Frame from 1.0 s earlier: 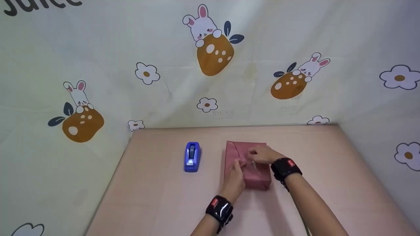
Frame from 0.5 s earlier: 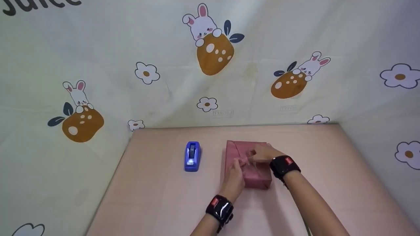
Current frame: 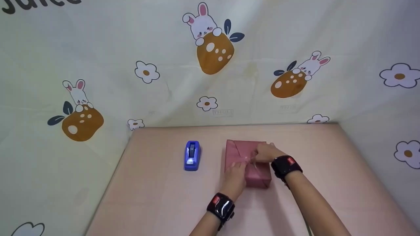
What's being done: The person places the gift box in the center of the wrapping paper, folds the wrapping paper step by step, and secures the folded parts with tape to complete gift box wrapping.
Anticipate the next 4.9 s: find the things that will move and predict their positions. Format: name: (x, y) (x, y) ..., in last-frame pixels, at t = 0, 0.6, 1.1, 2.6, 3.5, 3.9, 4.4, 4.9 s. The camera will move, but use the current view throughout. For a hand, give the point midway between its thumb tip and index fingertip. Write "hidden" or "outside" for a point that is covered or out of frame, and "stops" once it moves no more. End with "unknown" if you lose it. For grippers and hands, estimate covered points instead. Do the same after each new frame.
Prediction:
left hand: (242, 172) (249, 169) (250, 169) (227, 175) (226, 168) (225, 166) (223, 162) unknown
right hand: (253, 162) (252, 163) (258, 162) (261, 174) (262, 170) (262, 166) (264, 160) unknown

